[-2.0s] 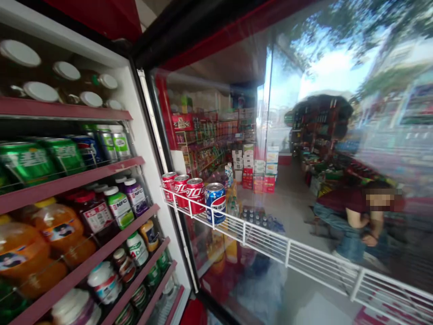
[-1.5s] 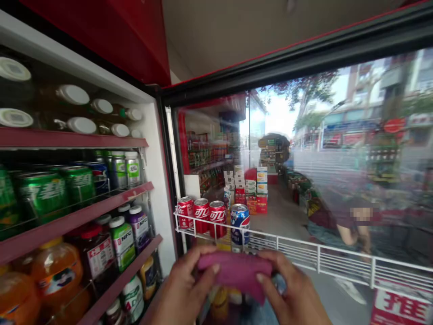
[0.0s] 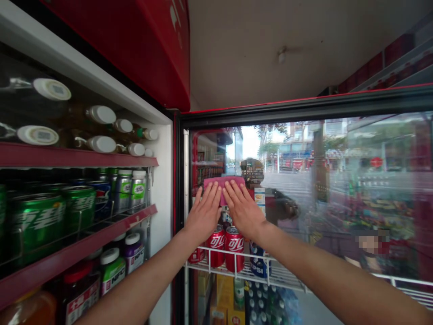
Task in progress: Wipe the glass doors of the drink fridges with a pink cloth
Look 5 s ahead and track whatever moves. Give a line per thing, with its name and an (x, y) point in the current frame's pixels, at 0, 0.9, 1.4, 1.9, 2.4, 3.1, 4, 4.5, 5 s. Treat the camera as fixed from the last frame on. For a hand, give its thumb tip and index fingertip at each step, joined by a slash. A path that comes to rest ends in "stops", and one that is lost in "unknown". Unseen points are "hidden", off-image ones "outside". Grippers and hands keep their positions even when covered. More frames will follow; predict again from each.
pink cloth: (224, 188) (205, 163) (207, 187) (225, 136) (246, 170) (268, 149) (293, 180) (307, 183) (318, 133)
left hand: (219, 207)/(221, 188) (203, 180)/(201, 162) (204, 206)/(206, 187) (225, 154)/(223, 136) (242, 186)/(245, 169) (258, 162)/(266, 147) (287, 197)/(294, 178) (306, 199)/(307, 181) (314, 151)/(317, 131)
right hand: (227, 208)/(222, 189) (206, 180)/(204, 162) (210, 208)/(206, 187) (225, 155)/(225, 135) (249, 190)/(247, 167) (270, 168)/(267, 146) (297, 203)/(294, 178) (309, 207)/(307, 180) (318, 151)/(318, 126)

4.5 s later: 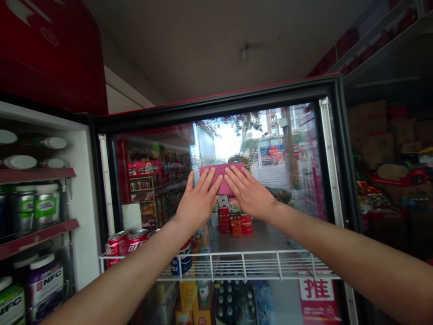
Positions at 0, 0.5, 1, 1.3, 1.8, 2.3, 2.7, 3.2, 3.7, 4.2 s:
pink cloth: (223, 179) (223, 130) (235, 149) (248, 180) (261, 165) (274, 128) (285, 159) (295, 190) (291, 115) (300, 143)
left hand: (217, 194)/(222, 176) (222, 148)/(224, 129) (231, 168)/(234, 148) (245, 197)/(247, 179) (256, 182)/(262, 165) (270, 147)/(276, 129) (280, 177)/(286, 161) (286, 205)/(297, 192) (287, 130)/(297, 115) (298, 161)/(303, 145)
right hand: (228, 200)/(223, 175) (226, 148)/(223, 124) (240, 166)/(236, 145) (252, 200)/(248, 176) (271, 182)/(264, 162) (284, 143)/(276, 125) (296, 174)/(288, 157) (303, 209)/(297, 188) (295, 134)/(297, 111) (307, 159)/(303, 141)

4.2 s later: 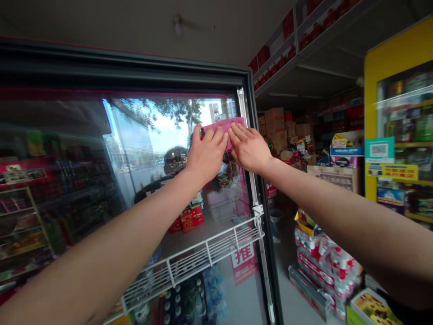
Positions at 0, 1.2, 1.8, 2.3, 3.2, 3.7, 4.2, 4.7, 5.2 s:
pink cloth: (225, 132) (225, 191) (177, 141) (185, 183) (127, 129) (113, 164) (116, 217) (58, 166) (5, 124)
left hand: (223, 150)/(228, 134) (220, 201)/(226, 194) (176, 162)/(178, 145) (182, 204)/(185, 188) (117, 146)/(129, 134) (95, 184)/(112, 170) (92, 239)/(107, 223) (29, 185)/(57, 172) outside/(15, 133)
right hand: (231, 148)/(228, 130) (236, 193)/(235, 192) (184, 147)/(187, 142) (189, 190)/(195, 185) (140, 136)/(144, 135) (123, 169)/(131, 170) (123, 222)/(131, 224) (78, 169)/(84, 169) (26, 129)/(38, 128)

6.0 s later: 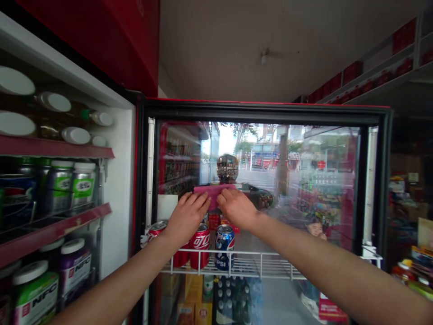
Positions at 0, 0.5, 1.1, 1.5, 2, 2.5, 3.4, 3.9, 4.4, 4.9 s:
pink cloth: (214, 195) (203, 149) (193, 163) (183, 198) (174, 142) (167, 153) (170, 205) (207, 206) (248, 204) (236, 203)
left hand: (201, 207)/(210, 200) (192, 158)/(201, 150) (182, 174)/(190, 165) (176, 211)/(181, 201) (166, 150)/(175, 143) (162, 163)/(169, 159) (168, 213)/(166, 214) (204, 211)/(201, 213) (244, 211)/(242, 214) (235, 215)/(234, 215)
right hand: (220, 203)/(221, 204) (210, 152)/(209, 151) (197, 168)/(199, 167) (190, 204)/(191, 204) (182, 146)/(181, 145) (171, 158)/(174, 158) (175, 210)/(176, 212) (211, 210)/(212, 212) (252, 212)/(255, 213) (243, 213)/(242, 213)

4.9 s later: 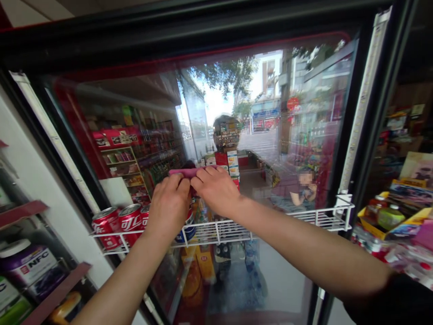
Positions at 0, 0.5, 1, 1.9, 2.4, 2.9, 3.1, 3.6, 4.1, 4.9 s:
pink cloth: (189, 176) (244, 178) (294, 174) (324, 92) (313, 142) (316, 96) (279, 89) (235, 121) (211, 96) (232, 98)
left hand: (188, 190)/(189, 189) (238, 188)/(238, 189) (290, 183)/(289, 185) (317, 112)/(319, 93) (308, 168)/(312, 142) (270, 143)/(264, 110) (240, 163)/(227, 130) (189, 200)/(166, 174) (121, 234)/(83, 211) (77, 265)/(26, 244)
right hand: (197, 186)/(197, 186) (247, 189)/(250, 185) (296, 184)/(300, 182) (330, 106)/(318, 89) (303, 169)/(317, 137) (289, 113)/(313, 78) (254, 107)/(268, 69) (234, 136)/(226, 108) (192, 115)/(193, 84) (210, 113)/(219, 80)

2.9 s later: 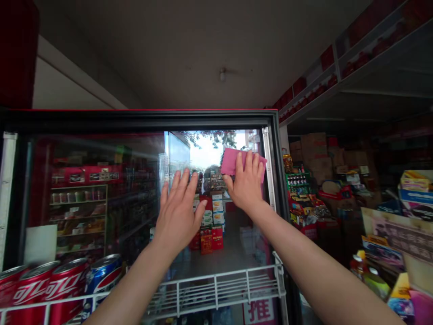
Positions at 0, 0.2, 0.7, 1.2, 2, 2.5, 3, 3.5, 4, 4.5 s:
pink cloth: (242, 165) (216, 159) (183, 179) (164, 161) (178, 164) (65, 169) (119, 192) (120, 203) (46, 230) (111, 225)
left hand: (202, 200)/(196, 175) (170, 218)/(160, 189) (111, 258)/(93, 227) (1, 309)/outside outside outside outside outside outside outside
right hand: (226, 175)/(239, 154) (198, 169)/(207, 147) (181, 191)/(176, 169) (147, 172)/(152, 151) (163, 171)/(173, 150) (44, 187)/(47, 163) (116, 213)/(96, 195) (117, 225)/(94, 209) (31, 261)/(12, 256) (112, 244)/(83, 247)

